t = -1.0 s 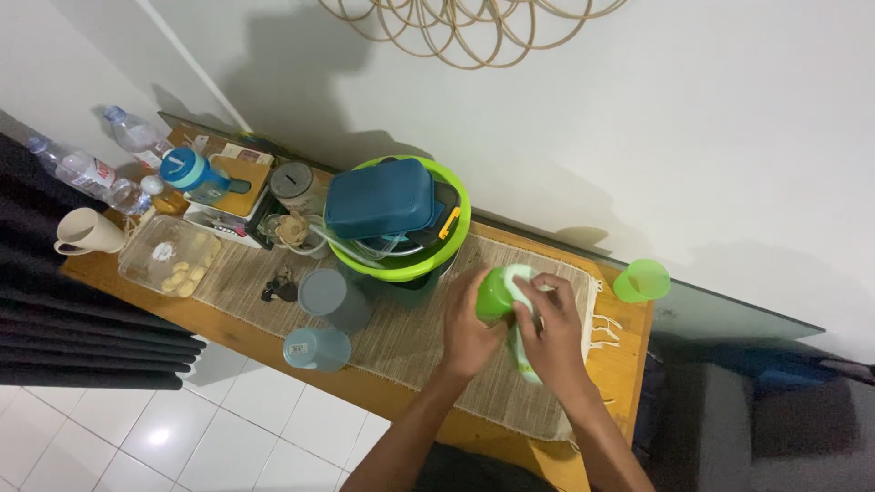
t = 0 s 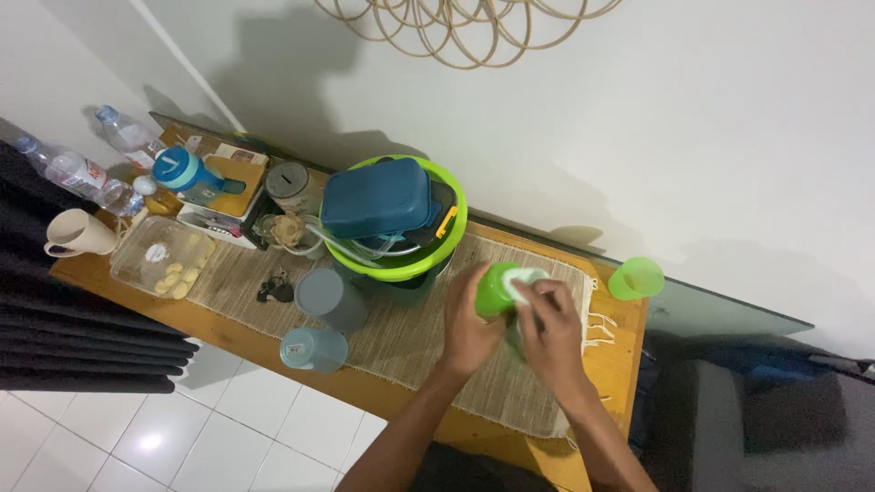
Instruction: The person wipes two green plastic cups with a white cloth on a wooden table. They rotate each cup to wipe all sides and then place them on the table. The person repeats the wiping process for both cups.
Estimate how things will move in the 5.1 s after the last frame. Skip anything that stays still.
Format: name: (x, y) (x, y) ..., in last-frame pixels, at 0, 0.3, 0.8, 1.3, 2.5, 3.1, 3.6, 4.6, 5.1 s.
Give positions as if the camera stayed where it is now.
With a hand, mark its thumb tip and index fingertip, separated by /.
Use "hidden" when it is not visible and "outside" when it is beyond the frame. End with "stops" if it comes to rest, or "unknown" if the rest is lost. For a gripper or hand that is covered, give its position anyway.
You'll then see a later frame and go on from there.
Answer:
white cloth with green trim: (521, 303) (523, 323) (515, 319) (515, 317) (514, 292) (516, 294) (510, 300) (512, 293) (510, 291)
right hand: (523, 300)/(510, 280) (528, 288)/(521, 268) (525, 291)/(518, 274) (526, 295)/(516, 280) (507, 312)/(492, 294) (521, 296)/(509, 276) stops

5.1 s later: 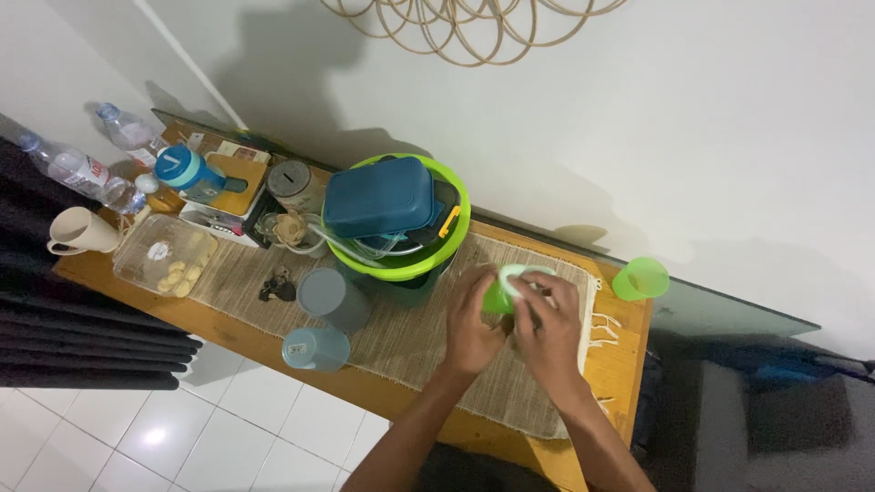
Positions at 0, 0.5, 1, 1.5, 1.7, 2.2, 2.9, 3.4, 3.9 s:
white cloth with green trim: (514, 291) (513, 291) (516, 290) (517, 292) (519, 292) (520, 294) (516, 291) (532, 329) (516, 379)
left hand: (515, 309)/(497, 269) (518, 312)/(500, 268) (514, 307)/(496, 271) (515, 312)/(496, 273) (508, 305)/(485, 265) (509, 302)/(483, 261) (517, 311)/(500, 273) (530, 325)/(488, 279) (515, 313)/(479, 291)
right hand: (521, 297)/(512, 280) (517, 297)/(506, 277) (522, 295)/(512, 277) (525, 295)/(513, 276) (527, 302)/(515, 286) (523, 307)/(513, 290) (510, 304)/(498, 295) (558, 289)/(546, 282) (550, 329)/(542, 306)

